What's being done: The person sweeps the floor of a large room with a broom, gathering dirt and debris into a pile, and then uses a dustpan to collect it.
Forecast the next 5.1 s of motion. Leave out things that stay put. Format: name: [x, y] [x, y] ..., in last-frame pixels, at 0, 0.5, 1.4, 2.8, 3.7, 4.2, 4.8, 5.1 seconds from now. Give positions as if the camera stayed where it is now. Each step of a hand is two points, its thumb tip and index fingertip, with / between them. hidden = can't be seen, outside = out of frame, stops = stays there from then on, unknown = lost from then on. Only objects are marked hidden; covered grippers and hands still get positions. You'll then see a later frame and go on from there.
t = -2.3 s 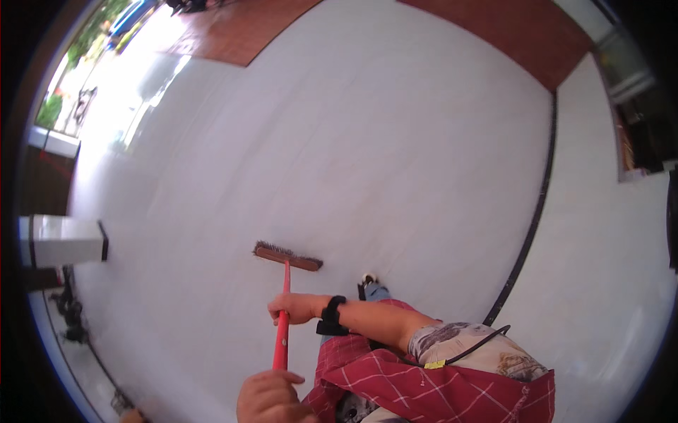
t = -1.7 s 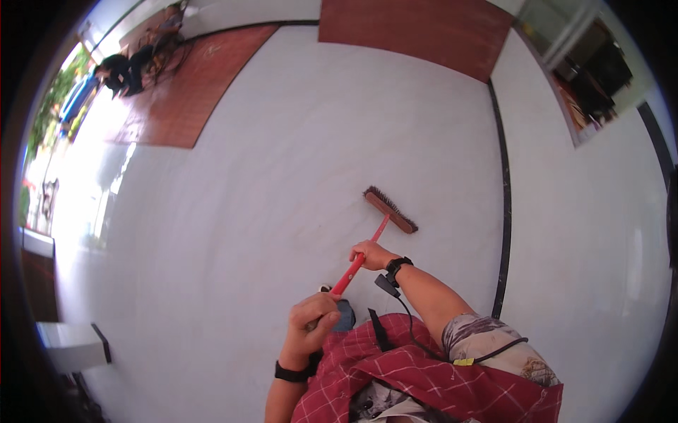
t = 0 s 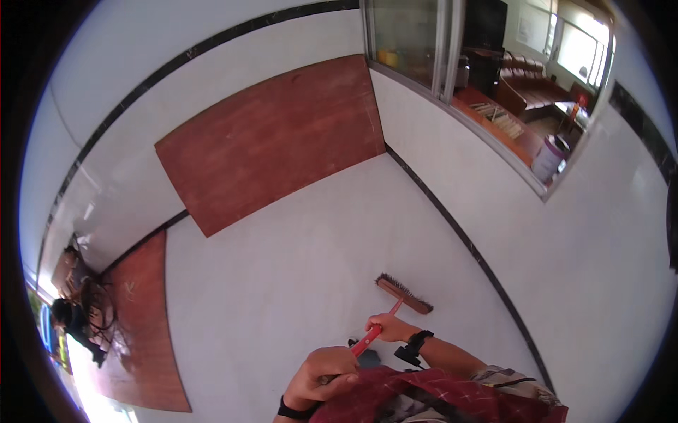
red-handled broom: [391, 313] [363, 209] [332, 165] [261, 181] [372, 127] [333, 125] [286, 164] [228, 181]
left hand: [355, 377]/[351, 379] [336, 202]/[334, 203] [301, 153]/[304, 158] [230, 132]/[228, 145] [351, 104]/[350, 108] [307, 97]/[306, 99] [255, 145]/[255, 151] [197, 148]/[198, 159]
right hand: [369, 334]/[367, 329] [366, 231]/[364, 228] [323, 205]/[321, 203] [255, 235]/[255, 234] [378, 152]/[376, 151] [324, 160]/[323, 160] [300, 192]/[299, 191] [229, 222]/[228, 221]

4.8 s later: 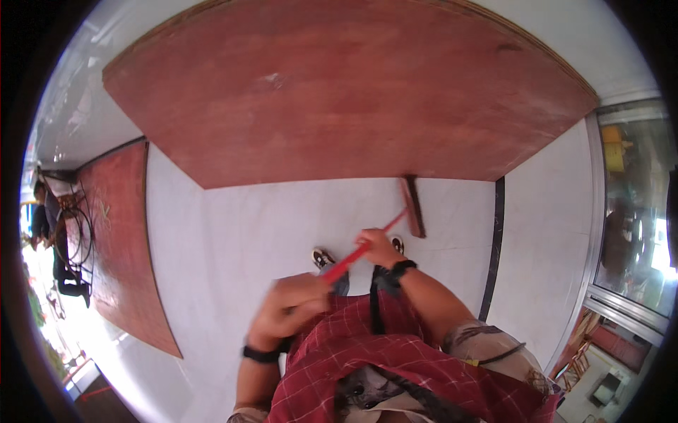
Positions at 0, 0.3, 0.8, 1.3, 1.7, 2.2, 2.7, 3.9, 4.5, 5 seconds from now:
red-handled broom: [366, 245] [232, 264] [221, 253] [162, 261] [175, 296] [151, 351] [133, 289] [108, 227] [95, 274] [121, 316]
left hand: [324, 306]/[318, 306] [175, 382]/[188, 386] [156, 351]/[167, 357] [152, 346]/[157, 355] [146, 365]/[154, 368] [144, 418]/[152, 413] [117, 353]/[123, 355] [88, 288]/[98, 291] [77, 327]/[85, 328] [117, 378]/[124, 375]
right hand: [360, 248]/[359, 243] [234, 289]/[232, 288] [253, 257]/[248, 256] [200, 287]/[196, 287] [209, 290]/[206, 288] [195, 357]/[192, 358] [168, 294]/[166, 294] [133, 240]/[133, 241] [129, 284]/[127, 284] [150, 320]/[151, 322]

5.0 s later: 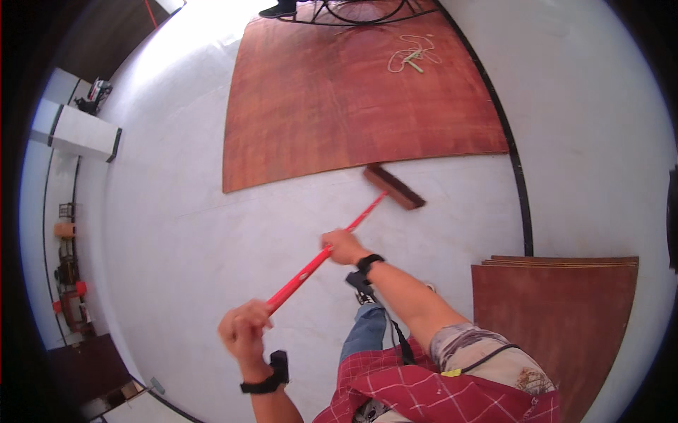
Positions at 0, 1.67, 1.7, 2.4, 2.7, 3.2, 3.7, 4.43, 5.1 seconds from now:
red-handled broom: [347, 231] [399, 323] [399, 320] [215, 333] [269, 284] [167, 260] [179, 240] [119, 248] [123, 234]
left hand: [235, 315]/[258, 328] outside [340, 411]/[350, 412] outside [202, 344]/[214, 350] [113, 300]/[123, 309] [110, 278]/[125, 287] [84, 275]/[94, 280] [87, 250]/[91, 253]
right hand: [328, 248]/[325, 248] [392, 297]/[390, 295] [394, 294]/[392, 293] [254, 335]/[250, 334] [303, 273]/[300, 270] [199, 273]/[195, 272] [231, 243]/[228, 242] [152, 251]/[150, 252] [157, 242]/[156, 243]

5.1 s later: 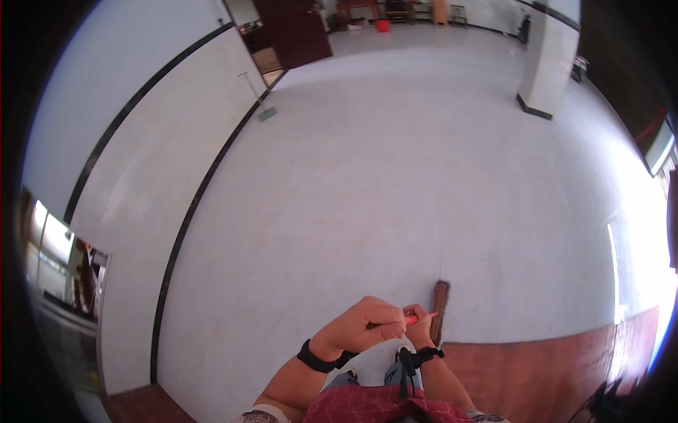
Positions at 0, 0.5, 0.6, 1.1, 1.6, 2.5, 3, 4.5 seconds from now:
red-handled broom: [424, 316] [360, 330] [354, 342] outside outside [330, 398] outside outside
left hand: [404, 330]/[394, 337] [404, 422]/[399, 418] outside/[410, 422] outside outside outside outside outside
right hand: [404, 313]/[404, 310] [376, 305]/[372, 309] [368, 309]/[366, 314] [306, 420]/[310, 421] outside [334, 395]/[341, 394] outside outside

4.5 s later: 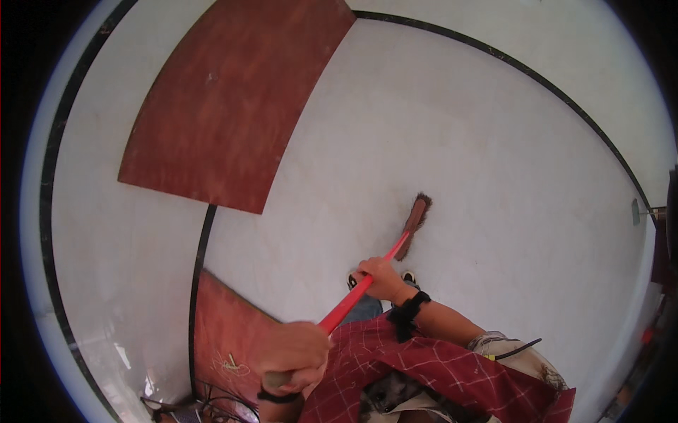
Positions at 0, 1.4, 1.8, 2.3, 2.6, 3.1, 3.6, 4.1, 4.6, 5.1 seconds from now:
red-handled broom: [379, 269] [313, 125] [412, 126] [359, 53] [359, 51] [429, 33] [473, 37] [530, 86] [542, 68] [557, 142]
left hand: [321, 369]/[319, 363] [313, 163]/[301, 152] [386, 100]/[380, 92] [371, 56]/[357, 52] [362, 47]/[356, 39] outside [491, 12]/[483, 10] outside/[495, 3] [550, 29]/[548, 28] [596, 82]/[589, 81]
right hand: [354, 273]/[362, 274] [302, 155]/[304, 154] [406, 160]/[408, 160] [344, 84]/[346, 82] [351, 80]/[353, 80] [406, 67]/[407, 64] [441, 56]/[442, 56] [494, 84]/[495, 84] [509, 66]/[512, 68] [536, 134]/[535, 138]

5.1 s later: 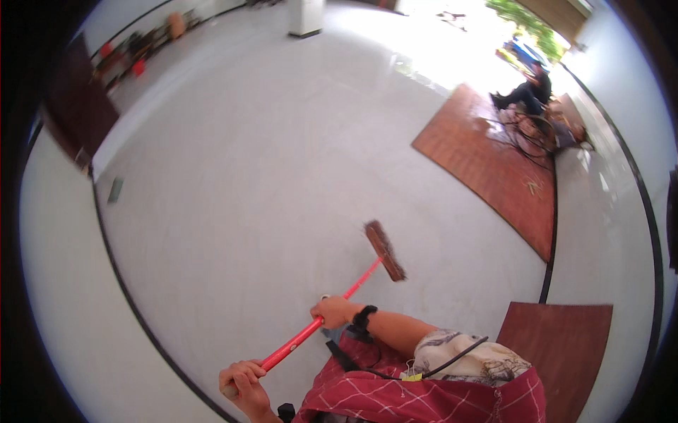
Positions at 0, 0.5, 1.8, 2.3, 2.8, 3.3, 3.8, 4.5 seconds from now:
red-handled broom: [341, 300] [370, 277] [242, 200] [281, 167] [364, 178] [341, 102] [399, 159] [309, 72]
left hand: [236, 371]/[246, 375] [337, 239]/[336, 244] [182, 139]/[179, 145] [218, 125]/[217, 128] [335, 120]/[333, 122] [348, 51]/[336, 54] [375, 117]/[374, 119] [315, 39]/[309, 37]
right hand: [320, 324]/[319, 320] [358, 285]/[359, 282] [226, 214]/[226, 209] [272, 193]/[271, 189] [348, 201]/[348, 199] [303, 129]/[303, 128] [391, 184]/[390, 183] [294, 106]/[294, 103]

